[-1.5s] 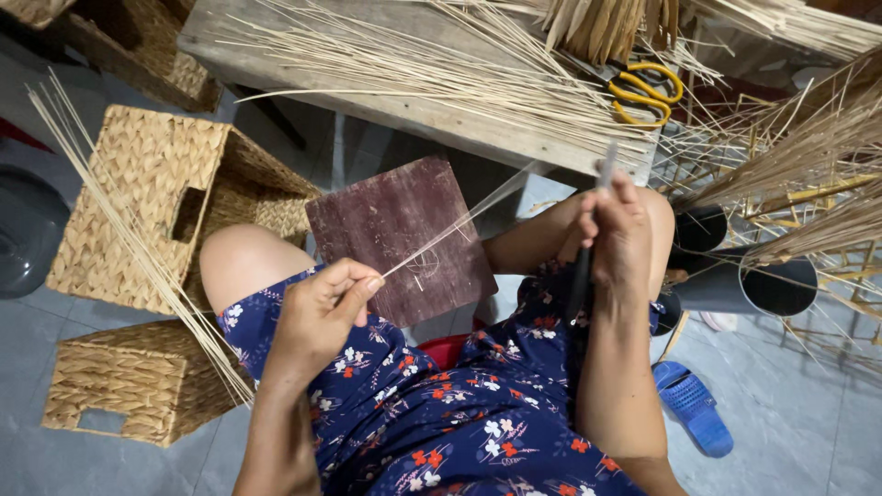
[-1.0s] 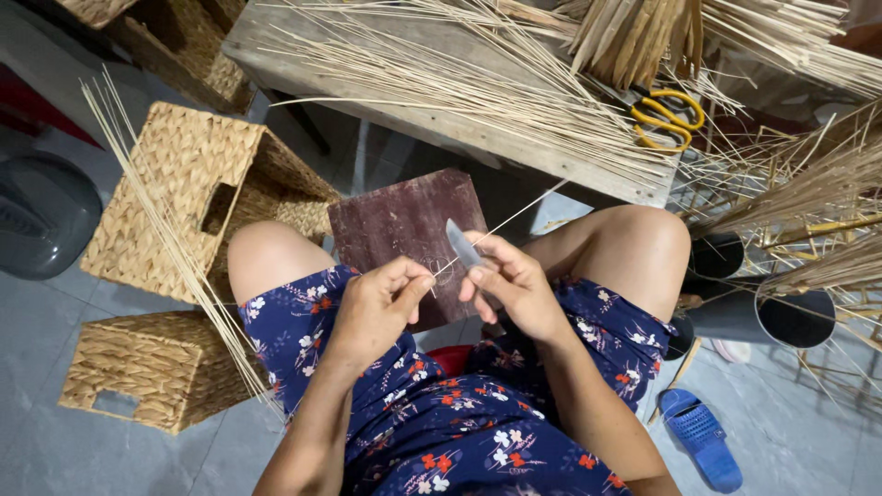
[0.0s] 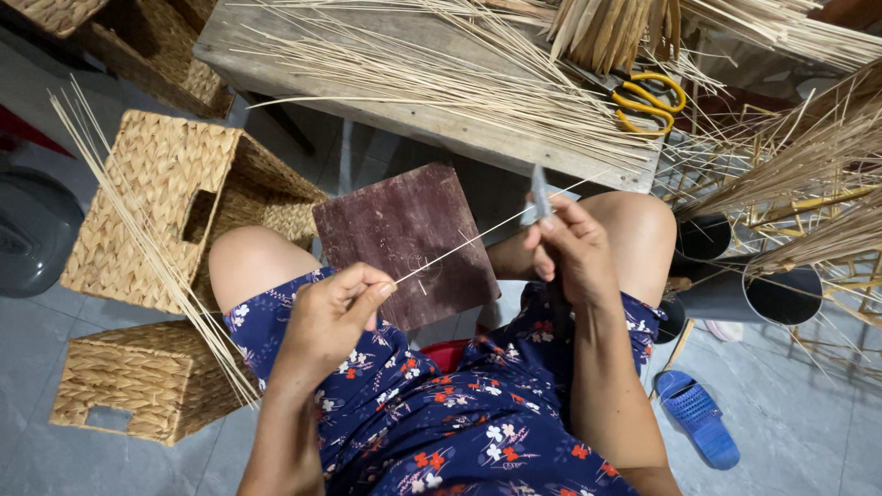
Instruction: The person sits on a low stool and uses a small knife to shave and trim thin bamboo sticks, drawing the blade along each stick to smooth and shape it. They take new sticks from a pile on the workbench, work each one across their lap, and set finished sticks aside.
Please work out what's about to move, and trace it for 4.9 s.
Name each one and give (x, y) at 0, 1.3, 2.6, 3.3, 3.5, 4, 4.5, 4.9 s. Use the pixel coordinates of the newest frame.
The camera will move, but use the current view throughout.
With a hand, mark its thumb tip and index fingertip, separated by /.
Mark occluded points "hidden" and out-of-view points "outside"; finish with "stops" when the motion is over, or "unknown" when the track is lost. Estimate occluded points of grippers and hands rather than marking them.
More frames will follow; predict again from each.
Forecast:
small knife with black handle: (549, 245) (491, 304) (485, 290) (580, 246) (589, 241) (631, 233) (458, 307) (490, 279)
thin bamboo stick: (407, 277) (331, 227) (435, 284) (357, 305) (350, 306) (313, 289) (402, 287) (403, 296)
left hand: (388, 287)/(393, 291) (297, 233)/(295, 231) (426, 300)/(431, 292) (312, 339)/(321, 328) (287, 345)/(297, 335) (255, 352)/(264, 338) (400, 294)/(410, 290) (392, 310)/(402, 304)
right hand: (545, 220)/(535, 199) (483, 296)/(459, 257) (468, 277)/(452, 250) (572, 217)/(563, 192) (587, 213)/(579, 188) (641, 198)/(646, 168) (442, 303)/(423, 261) (477, 263)/(464, 235)

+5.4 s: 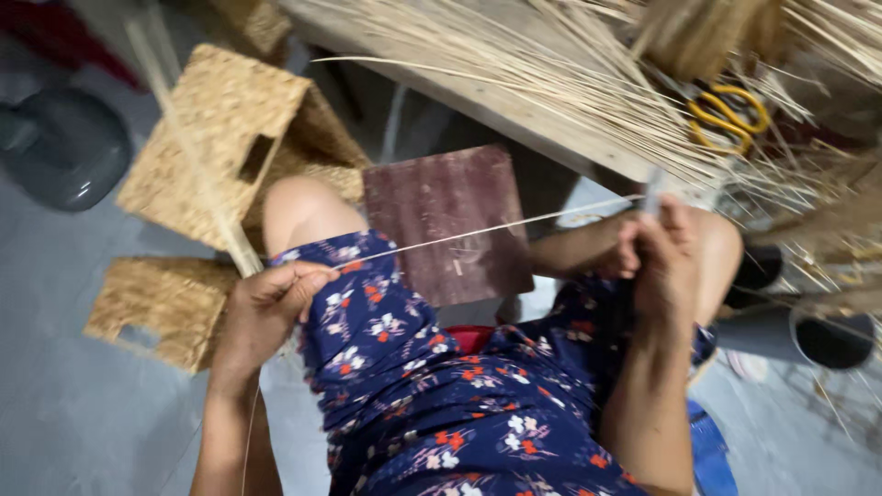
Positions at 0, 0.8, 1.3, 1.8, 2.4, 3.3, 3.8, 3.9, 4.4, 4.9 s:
small knife with black handle: (639, 241) (647, 247) (635, 257) (584, 262) (543, 278) (538, 274) (534, 262) (532, 260) (570, 254) (642, 252)
thin bamboo stick: (379, 255) (214, 208) hidden hidden hidden hidden hidden hidden hidden hidden
thin bamboo stick: (485, 83) (485, 83) (485, 83) (485, 83) (485, 83) (448, 22) (526, 132) (557, 158) (557, 214) (487, 220)
left hand: (322, 278)/(331, 276) (205, 224)/(209, 222) (219, 234)/(213, 237) (272, 152)/(267, 144) (395, 90)/(395, 72) (402, 52)/(404, 48) (459, 183)/(463, 183) (476, 206)/(480, 208) (455, 256)/(459, 258) (349, 243)/(361, 247)
right hand: (649, 217)/(654, 196) (660, 208)/(659, 192) (643, 218)/(642, 196) (583, 228)/(577, 213) (532, 247)/(525, 239) (527, 245)/(519, 239) (526, 237)/(519, 209) (523, 242)/(520, 206) (566, 227)/(558, 214) (662, 213)/(661, 193)

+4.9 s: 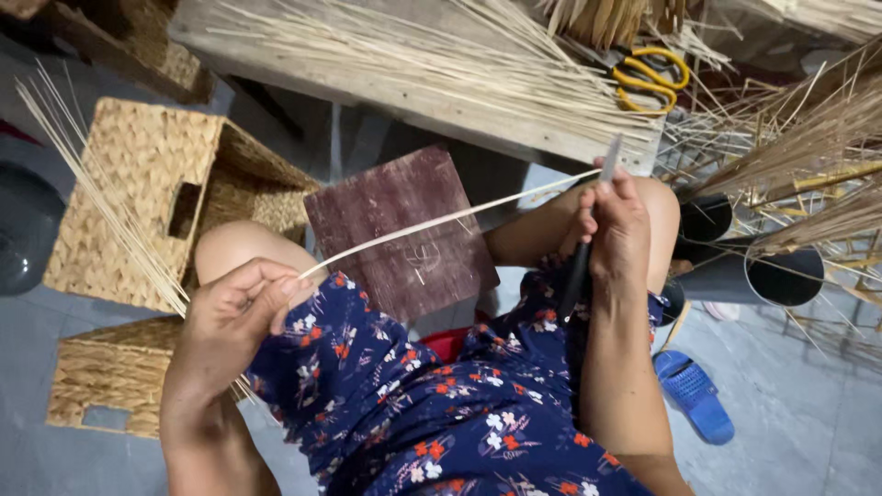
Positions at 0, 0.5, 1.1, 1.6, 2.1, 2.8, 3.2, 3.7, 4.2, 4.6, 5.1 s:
small knife with black handle: (593, 225) (503, 259) (482, 262) (491, 258) (583, 228) (489, 273) (497, 279) (475, 269) (530, 241) (590, 229) (449, 288)
thin bamboo stick: (434, 223) (374, 228) (450, 228) (452, 228) (428, 265) (523, 178) (482, 149) (512, 140) (511, 201) (453, 237) (480, 175)
left hand: (291, 278)/(306, 279) (368, 250)/(381, 242) (412, 290)/(416, 290) (404, 276)/(407, 270) (362, 315)/(371, 307) (446, 297)/(465, 302) (425, 278)/(447, 300) (430, 283)/(439, 284) (391, 301)/(404, 299) (319, 316)/(335, 316) (391, 288)/(402, 283)
right hand: (604, 184)/(600, 164) (492, 233)/(478, 201) (462, 241)/(447, 218) (474, 236)/(463, 215) (585, 189)/(585, 168) (474, 261)/(451, 239) (482, 265)/(457, 240) (463, 262)/(448, 242) (518, 220)/(507, 200) (597, 187)/(595, 166) (435, 281)/(416, 250)

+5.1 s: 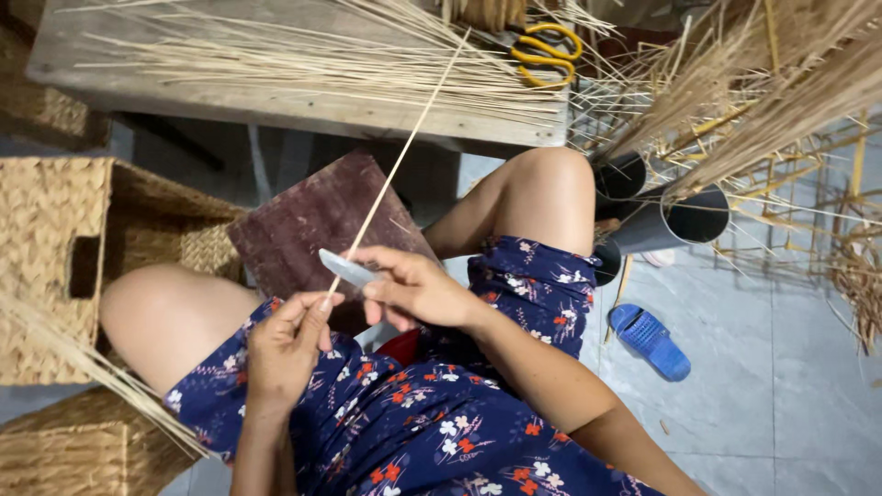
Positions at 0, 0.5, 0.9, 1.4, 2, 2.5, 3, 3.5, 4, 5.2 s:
small knife with black handle: (386, 291) (442, 245) (492, 218) (381, 294) (476, 224) (449, 248) (380, 291) (400, 269) (458, 237) (449, 253)
thin bamboo stick: (393, 172) (390, 226) (216, 188) (390, 182) (361, 250) (10, 233) (294, 267) (240, 302) (182, 301) hidden
left hand: (327, 303)/(339, 296) (278, 343)/(293, 334) (142, 391)/(164, 384) (337, 306)/(350, 304) (234, 369)/(253, 366) (126, 303)/(123, 286) (301, 266)/(306, 257) (295, 273)/(306, 263) (207, 288)/(216, 280) (71, 269)/(44, 259)
right hand: (369, 287)/(345, 260) (425, 224)/(411, 206) (485, 179)/(477, 153) (363, 287)/(339, 262) (465, 186)/(452, 167) (440, 229)/(419, 215) (366, 286)/(345, 247) (381, 252)/(365, 224) (447, 195)/(441, 169) (433, 216)/(420, 205)

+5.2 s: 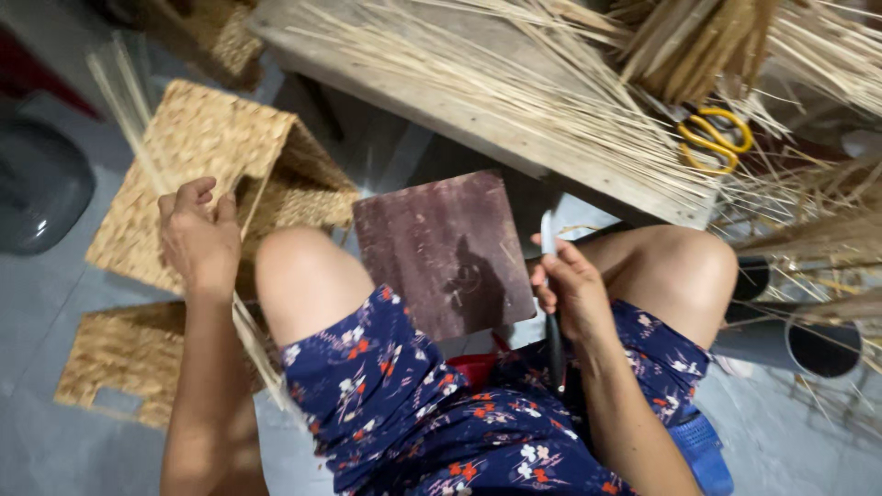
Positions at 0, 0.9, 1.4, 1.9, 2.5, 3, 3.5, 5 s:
small knife with black handle: (551, 295) (485, 315) (457, 323) (451, 315) (459, 304) (498, 294) (482, 337) (653, 292)
thin bamboo stick: hidden hidden hidden hidden hidden (528, 210) (419, 192) (480, 289)
left hand: (226, 199)/(210, 184) (514, 116)/(519, 109) (551, 123)/(553, 114) (540, 117)/(540, 111) (566, 91)/(570, 94) (526, 246)/(551, 241) (442, 304)/(436, 294) (316, 338)/(324, 328)
right hand: (548, 255)/(537, 240) (471, 286)/(461, 280) (442, 292)/(433, 285) (439, 285)/(429, 277) (446, 273)/(436, 265) (491, 265)/(475, 252) (476, 326)/(443, 277) (668, 260)/(671, 234)

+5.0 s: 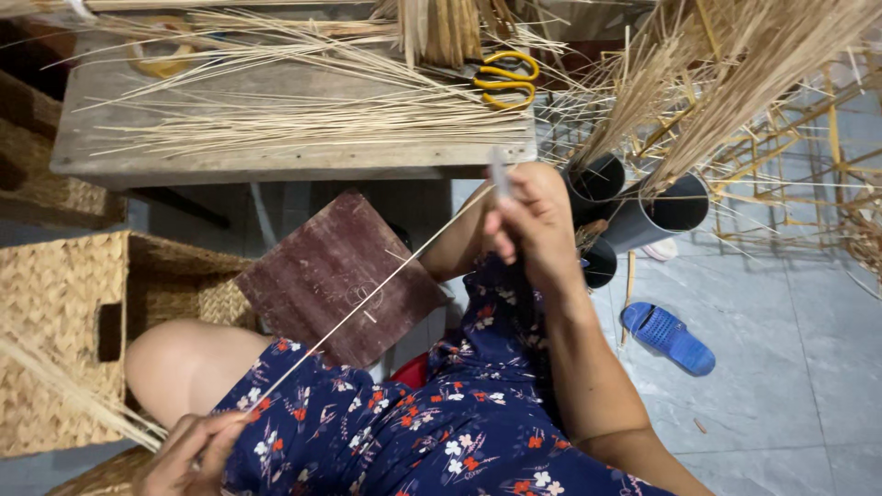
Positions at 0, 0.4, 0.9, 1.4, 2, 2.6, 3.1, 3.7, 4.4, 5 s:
small knife with black handle: (511, 231) (454, 276) (378, 332) (428, 275) (440, 286) (438, 277) (505, 245) (392, 332) (487, 239) (407, 327)
thin bamboo stick: (361, 303) (287, 259) (366, 255) (373, 261) (344, 271) (391, 278) (312, 273) (382, 262) (370, 304) (375, 273)
left hand: (235, 423)/(239, 409) (265, 398)/(272, 383) (316, 386)/(323, 368) (280, 394)/(289, 380) (293, 398)/(303, 381) (301, 410)/(309, 397) (268, 416)/(279, 404) (330, 365)/(334, 353) (288, 394)/(292, 386) (334, 371)/(343, 362)
right hand: (506, 200)/(500, 176) (442, 254)/(420, 231) (366, 326)/(339, 303) (418, 257)/(399, 235) (430, 282)/(408, 239) (425, 261)/(409, 250) (490, 203)/(477, 180) (375, 324)/(356, 307) (478, 216)/(464, 200) (393, 326)/(366, 295)

